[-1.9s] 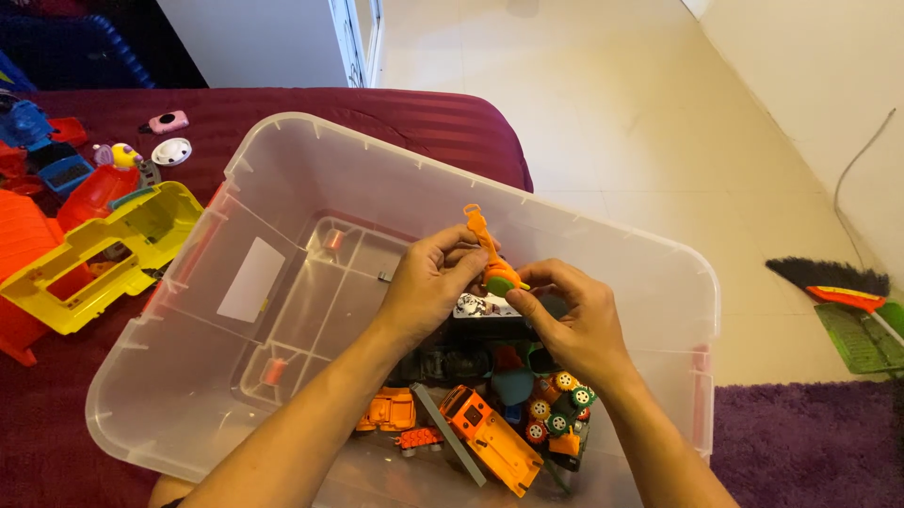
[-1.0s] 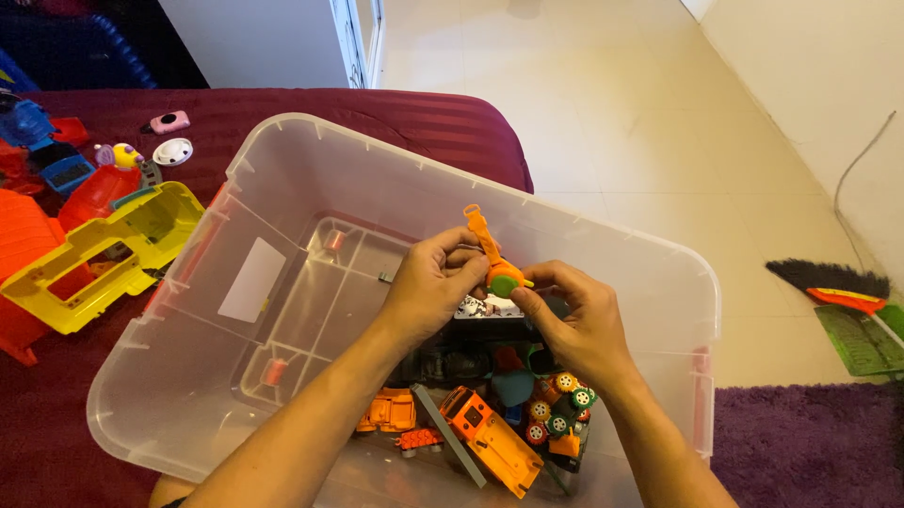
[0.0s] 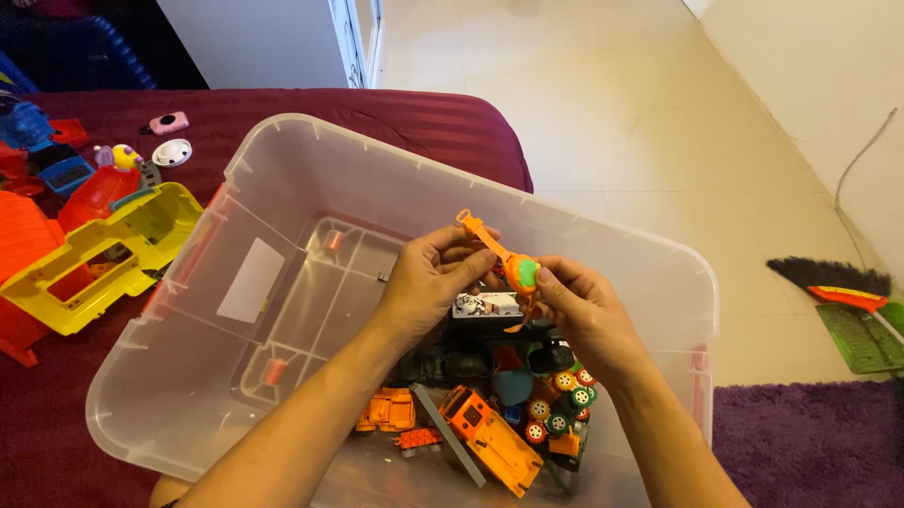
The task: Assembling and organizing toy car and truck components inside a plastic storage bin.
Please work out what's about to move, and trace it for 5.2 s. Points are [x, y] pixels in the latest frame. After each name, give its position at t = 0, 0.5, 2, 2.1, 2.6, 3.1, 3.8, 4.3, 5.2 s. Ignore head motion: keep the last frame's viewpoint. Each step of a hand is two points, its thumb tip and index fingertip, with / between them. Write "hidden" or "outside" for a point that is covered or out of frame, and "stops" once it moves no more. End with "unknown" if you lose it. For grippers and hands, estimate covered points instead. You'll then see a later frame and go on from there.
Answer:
orange toy watch with green lid: [518, 270] [517, 271] [518, 276] [518, 276] [518, 275] [515, 271] [510, 266] [503, 268] [507, 285]
left hand: [490, 256]/[500, 236] [489, 257]/[498, 240] [483, 258]/[494, 247] [484, 261]/[494, 248] [474, 249]/[495, 249] [476, 244]/[491, 251] [507, 282]/[501, 265] [509, 285]/[504, 267] [512, 306]/[507, 275]
right hand: [541, 271]/[519, 270] [539, 274]/[517, 274] [539, 276]/[518, 269] [539, 275]/[515, 272] [539, 273]/[512, 273] [541, 268]/[519, 264] [526, 280]/[547, 259] [521, 287]/[528, 268] [518, 297]/[526, 287]

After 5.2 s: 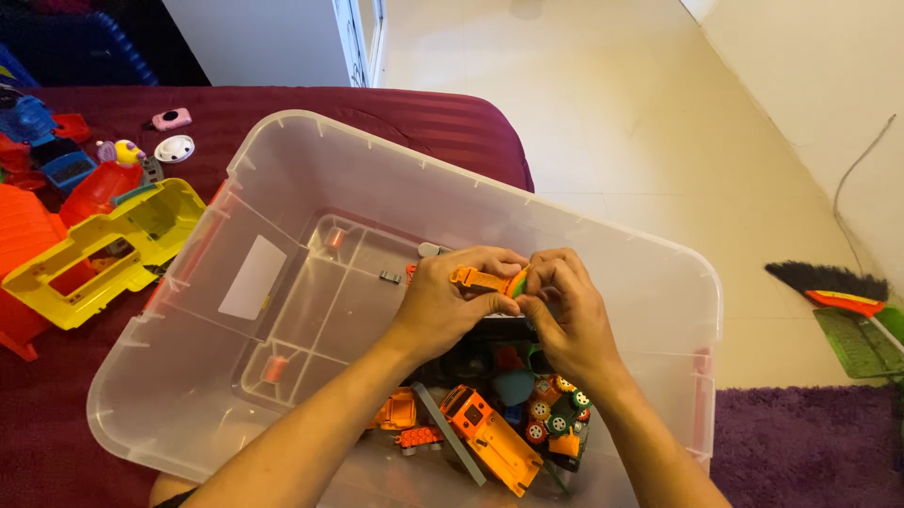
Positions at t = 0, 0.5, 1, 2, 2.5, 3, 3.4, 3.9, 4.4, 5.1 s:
orange toy watch with green lid: [510, 284] [505, 280] [514, 285] [512, 281] [508, 284] [509, 297] [508, 279] [506, 259] stops
left hand: [515, 304]/[510, 273] [521, 303]/[505, 269] [529, 307]/[512, 274] [521, 302]/[509, 272] [520, 304]/[505, 275] [519, 320]/[504, 290] [522, 301]/[501, 270] [496, 265]/[493, 242] stops
right hand: [521, 296]/[529, 286] [519, 295]/[521, 275] [522, 300]/[530, 295] [523, 295]/[530, 278] [519, 297]/[523, 277] [518, 312]/[525, 290] [522, 298]/[545, 290] [522, 293]/[528, 282] [516, 304]/[511, 284] [505, 301]/[507, 270]

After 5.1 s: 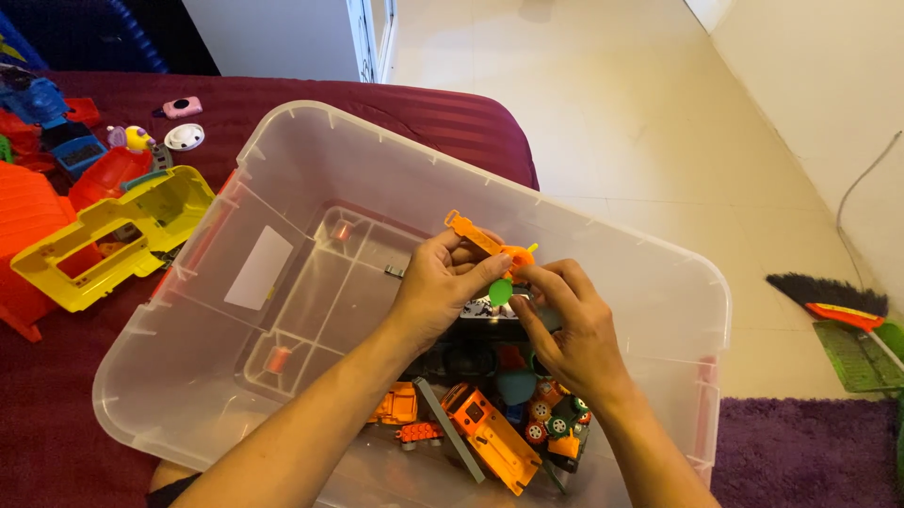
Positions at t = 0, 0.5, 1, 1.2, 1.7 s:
orange toy watch with green lid: [513, 261] [516, 275] [521, 282] [521, 286] [523, 292]
left hand: [503, 257]/[503, 243] [509, 264]/[511, 255] [512, 266]/[515, 262] [514, 268]/[520, 261] [520, 278]/[527, 268]
right hand: [513, 300]/[517, 269] [512, 310]/[527, 281] [549, 275]/[545, 268] [555, 274]/[548, 275] [546, 275]/[543, 268]

